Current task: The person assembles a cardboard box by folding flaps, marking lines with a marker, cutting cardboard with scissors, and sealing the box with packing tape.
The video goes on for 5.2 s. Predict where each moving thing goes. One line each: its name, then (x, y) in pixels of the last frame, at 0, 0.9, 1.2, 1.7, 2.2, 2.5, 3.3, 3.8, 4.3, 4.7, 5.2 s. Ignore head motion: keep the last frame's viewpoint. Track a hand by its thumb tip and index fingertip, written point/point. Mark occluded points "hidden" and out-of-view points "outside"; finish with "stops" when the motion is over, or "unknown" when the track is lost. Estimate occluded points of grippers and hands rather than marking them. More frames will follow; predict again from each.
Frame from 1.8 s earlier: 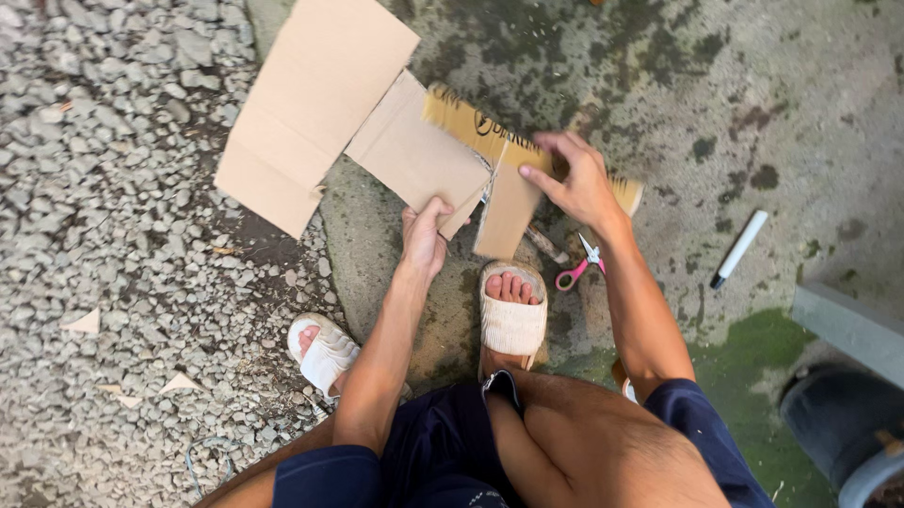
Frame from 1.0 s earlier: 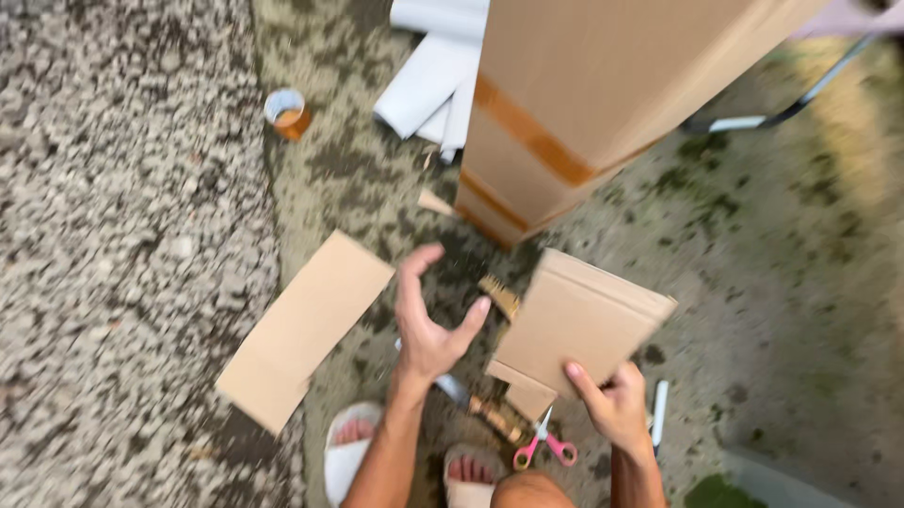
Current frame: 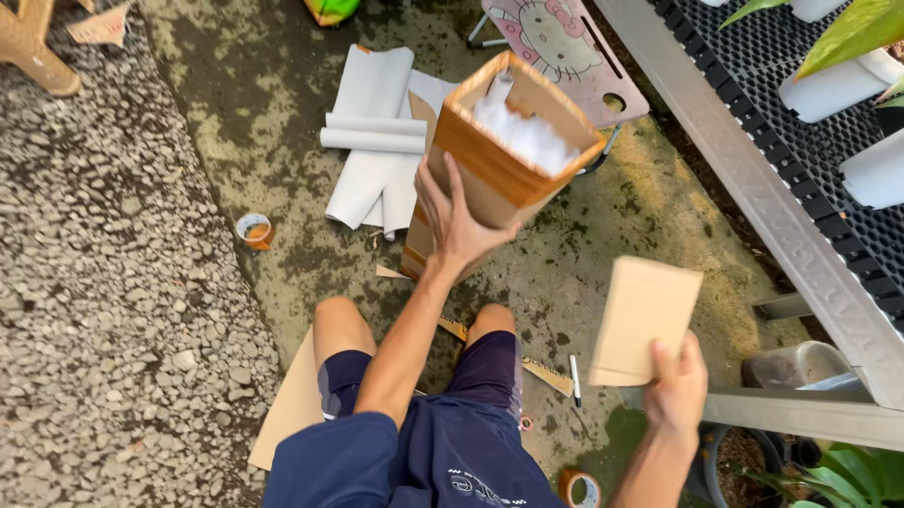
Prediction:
small cardboard lid piece: (646, 320) (488, 264) (492, 275) (487, 271) (493, 273) (503, 294) (478, 280) (517, 279) (526, 268) (518, 277) (524, 275)
tall taped cardboard box: (494, 162) (472, 331) (470, 340) (448, 340) (455, 342) (456, 360) (448, 355) (484, 356) (480, 347) (471, 349) (466, 345)
left hand: (518, 223)/(446, 154) (505, 372)/(391, 335) (445, 345)/(390, 267) (436, 317)/(416, 277) (434, 320)/(414, 277) (444, 357)/(423, 305) (402, 244)/(408, 155) (480, 347)/(465, 263) (471, 338)/(461, 266) (467, 350)/(453, 295) (466, 346)/(452, 298)
right hand: (656, 342)/(662, 320) (528, 241)/(501, 197) (528, 251)/(506, 221) (567, 345)/(553, 253) (555, 394)/(565, 337) (572, 379)/(597, 344) (579, 258)/(599, 271) (546, 342)/(552, 280) (572, 326)/(569, 272) (566, 340)/(564, 283) (575, 339)/(581, 283)

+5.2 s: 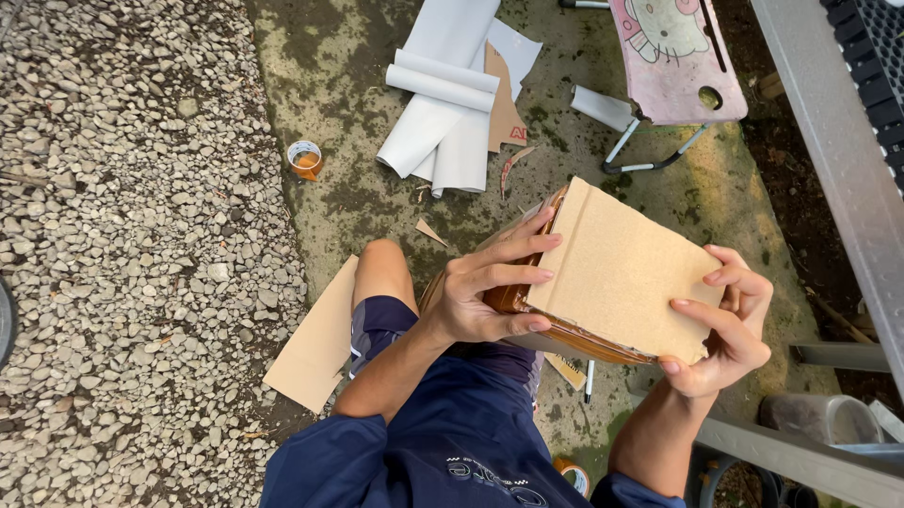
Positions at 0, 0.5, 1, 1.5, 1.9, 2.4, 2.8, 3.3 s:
small cardboard lid piece: (626, 275) (615, 276) (615, 282) (629, 268) (645, 280) (656, 245) (630, 213) (604, 230)
tall taped cardboard box: (544, 330) (540, 333) (535, 332) (589, 334) (601, 340) (543, 312) (602, 257) (580, 260)
left hand: (544, 332)/(544, 279) (533, 335)/(527, 287) (538, 334)/(537, 295) (544, 302)/(547, 280) (596, 315)/(600, 287) (625, 257)/(635, 230) (646, 230)/(617, 219) (609, 233)/(617, 199)
right hand: (659, 355)/(678, 298) (644, 360)/(661, 304) (648, 367)/(662, 316) (679, 355)/(664, 301) (705, 356)/(710, 287) (541, 330)/(626, 265) (505, 318)/(599, 301) (520, 342)/(581, 324)

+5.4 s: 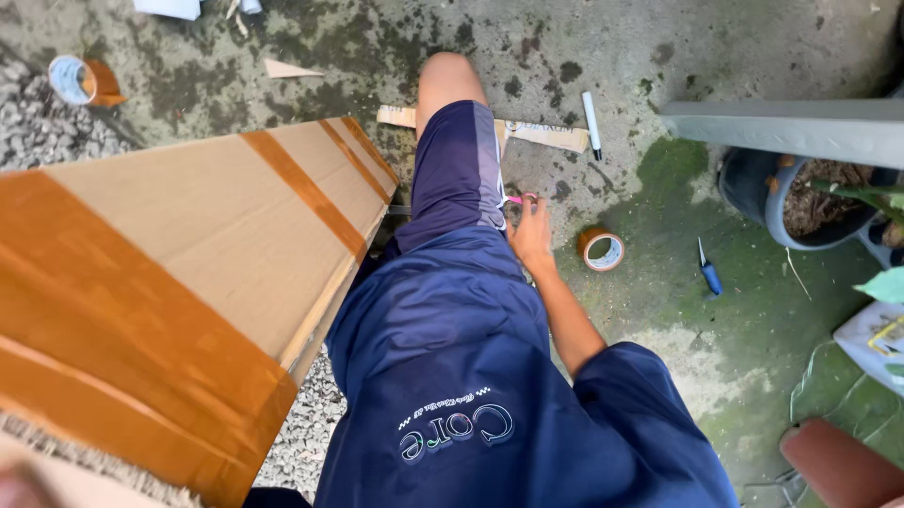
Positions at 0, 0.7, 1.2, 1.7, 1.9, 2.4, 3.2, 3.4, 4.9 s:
small cardboard lid piece: (78, 477) outside outside outside outside outside outside outside outside
tall taped cardboard box: (198, 268) (107, 347) outside outside outside hidden hidden hidden (107, 395)
pink-handled scissors: (520, 200) (523, 218) (382, 230) (214, 378) (201, 372) (210, 332) (113, 212) (405, 261) (373, 224)
left hand: (146, 380)/(23, 316) outside outside outside outside outside outside outside outside
right hand: (512, 222)/(527, 192) (514, 225)/(532, 203) (409, 313)/(371, 268) outside/(165, 462) (211, 507)/(169, 458) (215, 453)/(178, 409) (82, 376)/(41, 259) (368, 429)/(337, 301) (355, 359)/(354, 297)

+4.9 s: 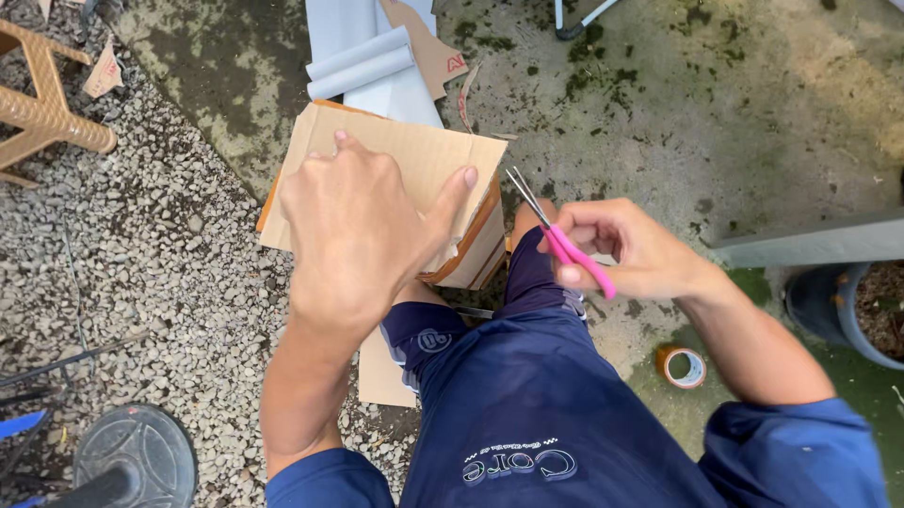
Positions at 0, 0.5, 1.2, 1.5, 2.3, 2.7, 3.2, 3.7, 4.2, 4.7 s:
small cardboard lid piece: (384, 190) (406, 210) (405, 213) (411, 217) (409, 221) (416, 226) (417, 227) (408, 223) (407, 247) (378, 255)
tall taped cardboard box: (473, 247) (369, 134) (374, 135) (380, 140) (385, 151) (391, 153) (480, 193) (462, 180) (446, 194) (287, 241)
pink-handled scissors: (558, 237) (562, 238) (558, 235) (555, 238) (547, 233) (534, 242) (621, 286) (616, 289) (560, 259) (532, 240)
left hand: (461, 173)/(367, 188) (492, 213)/(366, 159) (487, 218)/(365, 167) (497, 222)/(373, 169) (497, 238)/(374, 184) (496, 242)/(378, 187) (448, 246)/(377, 185) (437, 243)/(373, 185) (479, 277)/(388, 215) (427, 281)/(374, 230)
right hand: (555, 284)/(551, 262) (570, 279)/(554, 265) (567, 278)/(559, 275) (564, 279)/(543, 257) (555, 280)/(546, 268) (546, 276)/(551, 266) (602, 287)/(624, 289) (610, 304)/(629, 297) (590, 285)/(561, 266) (558, 264)/(516, 237)

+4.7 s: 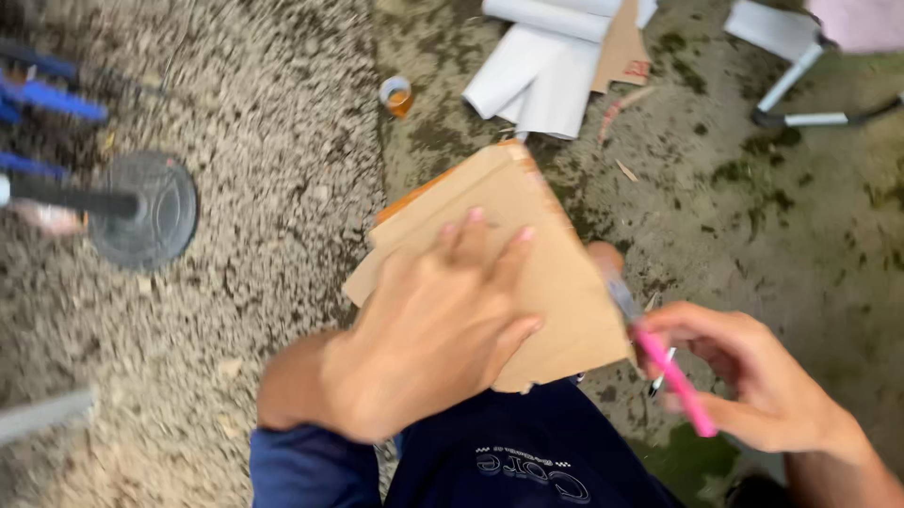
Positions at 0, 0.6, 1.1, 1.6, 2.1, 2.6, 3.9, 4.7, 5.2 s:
small cardboard lid piece: (501, 268) (481, 279) (476, 312) (477, 319) (478, 320) (474, 319) (543, 218) (574, 214) (560, 216)
tall taped cardboard box: (424, 190) (418, 200) (537, 268) (533, 271) (528, 268) (524, 269) (545, 132) (573, 299) (554, 300)
pink-handled scissors: (653, 353) (674, 323) (583, 404) (578, 412) (576, 400) (564, 387) (623, 357) (635, 380) (643, 395)
left hand: (533, 331)/(516, 241) (479, 319)/(478, 299) (494, 368)/(481, 297) (494, 374)/(480, 304) (496, 372)/(481, 303) (493, 373)/(479, 303) (541, 259)/(543, 195) (558, 249)/(566, 185) (543, 254)/(552, 184)
right hand: (663, 399)/(636, 335) (646, 384)/(628, 344) (624, 461)/(630, 426) (630, 462)/(606, 405) (635, 445)/(608, 393) (613, 436)/(599, 383) (618, 364)/(631, 367) (680, 333)/(708, 251) (626, 301)/(635, 223)

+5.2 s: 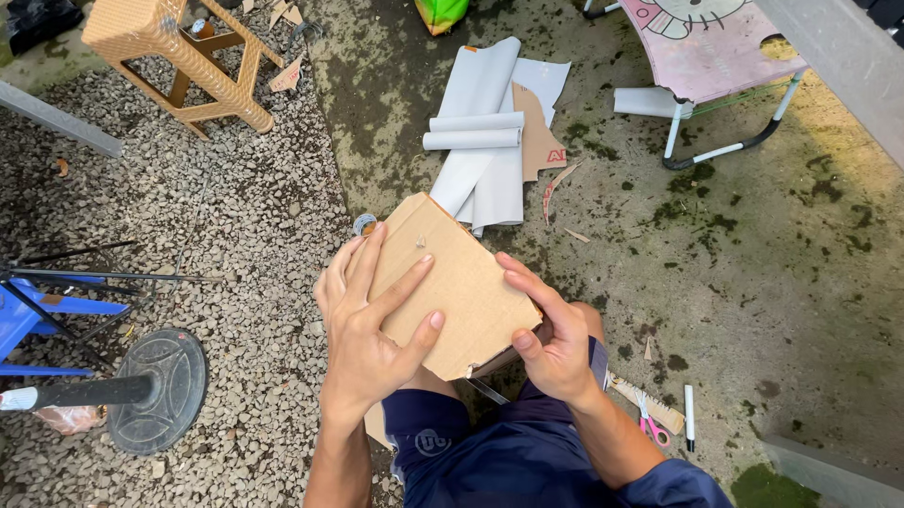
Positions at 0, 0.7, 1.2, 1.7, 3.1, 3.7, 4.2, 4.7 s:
small cardboard lid piece: (445, 285) (459, 298) (475, 287) (482, 298) stops
tall taped cardboard box: (494, 360) (456, 374) (439, 348) hidden hidden (489, 346) hidden hidden
brown packing tape roll: hidden hidden hidden outside (568, 452) (547, 472) outside outside
left hand: (440, 318)/(426, 263) (410, 321)/(434, 277) (421, 288)/(441, 239) (302, 271)/(312, 271) (544, 444)/(542, 434) (445, 415)/(445, 413) outside outside
right hand: (518, 337)/(512, 273) (544, 342)/(539, 279) (581, 339)/(594, 276) (735, 432)/(748, 421) (572, 483)/(573, 460) (521, 488)/(541, 476) outside outside/(633, 490)

